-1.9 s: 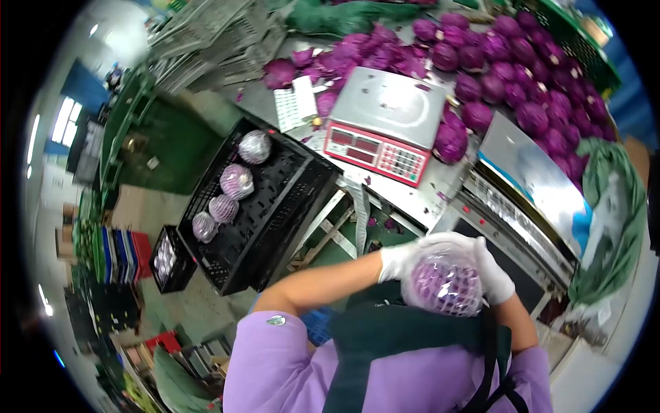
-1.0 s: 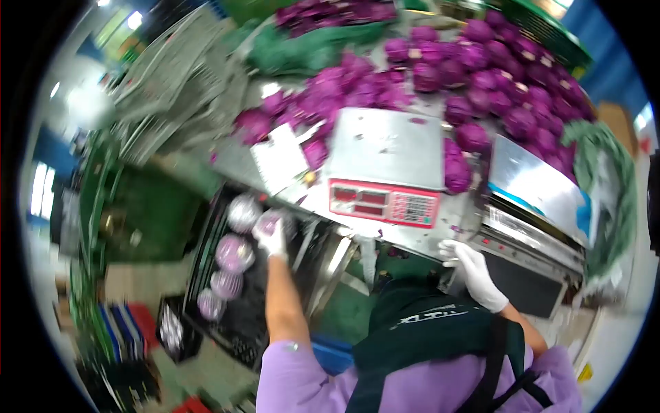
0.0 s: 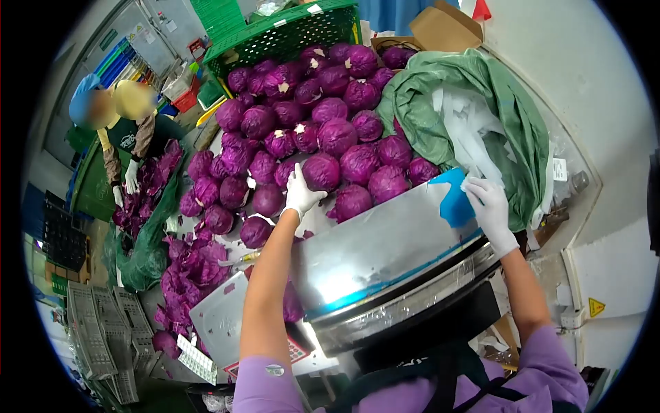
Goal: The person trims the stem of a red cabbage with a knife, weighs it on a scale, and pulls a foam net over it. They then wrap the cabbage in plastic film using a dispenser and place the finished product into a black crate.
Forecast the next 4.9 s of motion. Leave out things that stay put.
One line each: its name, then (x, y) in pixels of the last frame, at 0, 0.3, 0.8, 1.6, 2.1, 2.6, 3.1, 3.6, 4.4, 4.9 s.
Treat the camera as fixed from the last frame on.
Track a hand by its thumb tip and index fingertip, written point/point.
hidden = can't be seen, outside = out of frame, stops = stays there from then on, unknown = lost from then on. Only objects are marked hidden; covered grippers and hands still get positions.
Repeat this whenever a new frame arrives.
red cabbage with pale stem: (321, 172) (322, 171) (295, 175) (251, 327) (219, 337) (229, 337) (230, 336) (219, 335) (209, 326) (209, 325)
white foam net sleeve: (476, 165) (523, 186) (495, 186) (398, 262) (337, 318) (328, 295) (293, 321) stops
knife with yellowish handle: (241, 259) (241, 259) (241, 259) (241, 259) (241, 259) (241, 259) (241, 259) (237, 261) (213, 296) (204, 314)
left hand: (325, 195)/(295, 164) (331, 188)/(306, 156) (281, 179)/(292, 171) (256, 353)/(226, 325) (236, 343)/(202, 346) (250, 344)/(209, 348) (247, 344)/(209, 346) (203, 338)/(197, 334) (211, 333)/(189, 326) (214, 334)/(192, 325)
right hand: (473, 194)/(472, 182) (562, 186)/(562, 180) (518, 197)/(511, 191) (454, 213)/(448, 211) (416, 249)/(410, 241) (414, 236)/(412, 228) (333, 262)/(329, 240) (243, 257)/(245, 255) (211, 312)/(209, 300) (205, 325)/(201, 309)

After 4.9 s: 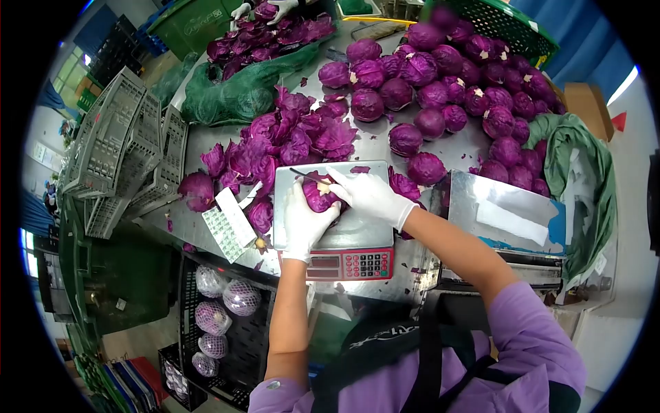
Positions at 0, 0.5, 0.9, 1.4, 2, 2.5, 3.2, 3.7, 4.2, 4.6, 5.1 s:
red cabbage with pale stem: (321, 193) (309, 226) (301, 222) (302, 216) (302, 221) (301, 239) (298, 247) (288, 247) (285, 233) (288, 228) (282, 232)
knife with yellowish handle: (318, 179) hidden hidden hidden (328, 191) (314, 114) (313, 217) (305, 83) (338, 88) (309, 197) (316, 209)
left hand: (334, 205)/(303, 181) (323, 246)/(282, 220) (318, 233)/(277, 221) (316, 231)/(275, 212) (312, 237)/(274, 222) (310, 266)/(282, 236) (295, 254)/(283, 237) (310, 269)/(261, 233) (308, 249)/(257, 223) (315, 245)/(257, 222) (321, 243)/(250, 228)
right hand: (333, 189)/(331, 170) (347, 122)/(348, 121) (300, 209)/(309, 169) (317, 212)/(322, 182) (327, 193)/(331, 186) (311, 126)/(313, 122) (312, 225)/(314, 219) (279, 118)/(301, 108) (317, 115)/(325, 96) (302, 234)/(312, 211) (313, 220)/(317, 210)

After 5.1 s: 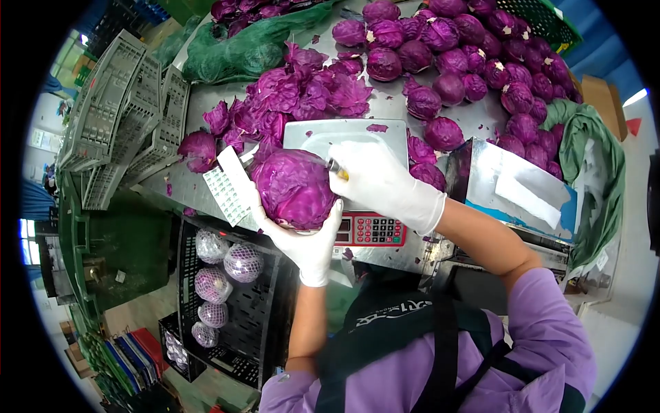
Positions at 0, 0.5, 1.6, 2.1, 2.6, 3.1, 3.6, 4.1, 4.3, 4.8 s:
red cabbage with pale stem: (295, 189) (293, 184) (369, 163) (371, 164) (376, 165) (372, 166) (360, 160) stops
white foam net sleeve: (528, 200) (528, 200) (528, 200) (528, 200) (528, 200) (528, 200) (528, 200) (528, 200) (540, 201) (485, 284)
knife with yellowish handle: (332, 166) (382, 77) (581, 223) (564, 265) (557, 267) (587, 266) (448, 191) (415, 163) stops
left hand: (339, 203)/(258, 184) (308, 202)/(264, 184) (362, 176)/(339, 139) (350, 186)/(312, 164) (416, 177)/(386, 151) (424, 194)/(403, 169) (411, 230)/(387, 208) (391, 225)/(371, 205) (413, 212)/(400, 193) (514, 204)/(511, 175)
right hand: (332, 177)/(336, 166) (371, 86)/(369, 72) (575, 235)/(581, 228) (561, 268)/(565, 262) (552, 279)/(557, 271) (582, 268)/(583, 260) (442, 197)/(440, 188) (499, 173)/(501, 168) (513, 178)/(516, 173) (500, 222)/(502, 211)

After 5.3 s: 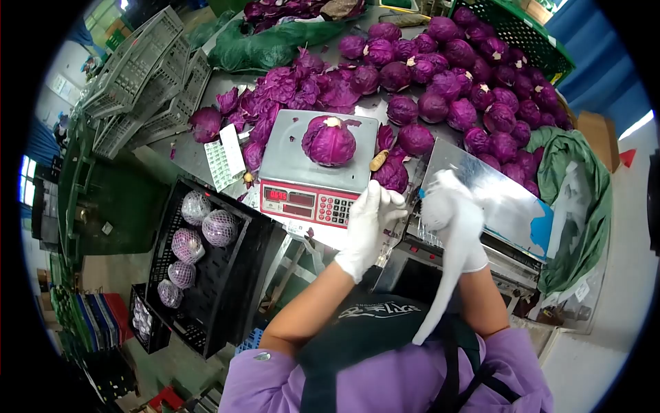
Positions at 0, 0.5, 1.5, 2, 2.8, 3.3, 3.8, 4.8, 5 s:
red cabbage with pale stem: (329, 141) (329, 141) (321, 143) (416, 201) (511, 218) (510, 219) (510, 219) (506, 247) (451, 310)
white foam net sleeve: (452, 248) (419, 169) (329, 167) (419, 212) (510, 217) (511, 218) (511, 218) (507, 249) (453, 311)
clear plastic film piece: hidden hidden hidden hidden hidden hidden (490, 253) (512, 272) (485, 299)
left hand: (374, 181)/(394, 194) (355, 184)/(370, 178) (296, 158)/(316, 148) (394, 196)/(410, 187) (512, 211)/(501, 212) (420, 223)/(451, 225) (438, 228)/(454, 226) (530, 239)/(514, 235) (478, 280)/(461, 301)
right hand: (437, 181)/(430, 186) (414, 179)/(393, 181) (350, 121)/(331, 134) (488, 159)/(462, 162) (538, 224)/(535, 207) (534, 274)/(531, 260) (527, 271)/(525, 266) (538, 247)/(516, 243) (496, 294)/(460, 319)

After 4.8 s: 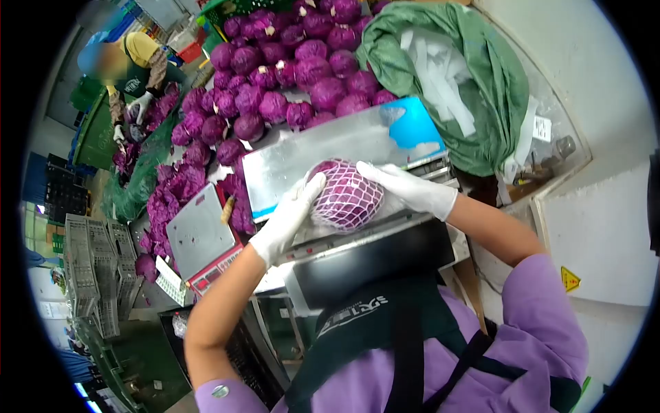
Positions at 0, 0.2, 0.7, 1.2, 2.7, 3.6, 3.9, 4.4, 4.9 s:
red cabbage with pale stem: (344, 195) (353, 286) (345, 289) (340, 289) (322, 300) (315, 344) (294, 327) (208, 361) (222, 353)
white foam net sleeve: (344, 197) (353, 287) (345, 289) (340, 290) (323, 300) (314, 344) (294, 328) (208, 361) (222, 353)
clear plastic film piece: (356, 219) (369, 256) (370, 275) (363, 281) (325, 294) (318, 336) (300, 323) (210, 360) (222, 353)
left hand: (326, 180)/(331, 182) (329, 253)/(352, 274) (318, 325)/(316, 315) (309, 325)/(303, 315) (272, 286)/(276, 286) (279, 305)/(291, 290) (248, 335)/(267, 319) (197, 371)/(198, 370) (207, 348)/(207, 364)
right hand: (360, 170)/(347, 184) (367, 249)/(359, 292) (413, 276)/(408, 276) (408, 292)/(404, 286) (328, 264)/(326, 261) (248, 365)/(240, 356) (240, 323)/(245, 333) (234, 295)/(236, 297) (254, 254)/(253, 251)

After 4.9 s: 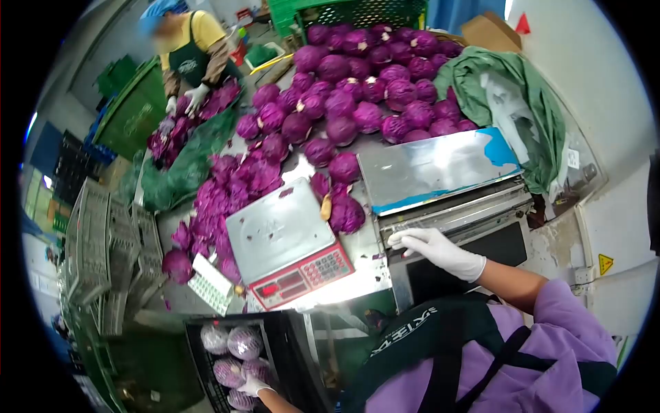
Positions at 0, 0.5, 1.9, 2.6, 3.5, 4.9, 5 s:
smooth red cabbage: (341, 131) (341, 131) (264, 218) (260, 238) (274, 224) stops
white foam net sleeve: hidden hidden (493, 104) (284, 196) (211, 152) (394, 298) (411, 292)
left hand: (245, 366)/(240, 384) (333, 137)/(302, 123) (246, 221)/(254, 211) (232, 259)/(250, 226) (258, 241)/(260, 213) (335, 214)/(330, 197) (331, 215)/(340, 196)
right hand: (404, 240)/(392, 240) (486, 149)/(478, 153) (521, 134)/(520, 122) (328, 200)/(328, 195) (296, 212)/(292, 202) (367, 225)/(360, 222) (362, 230)/(355, 216)

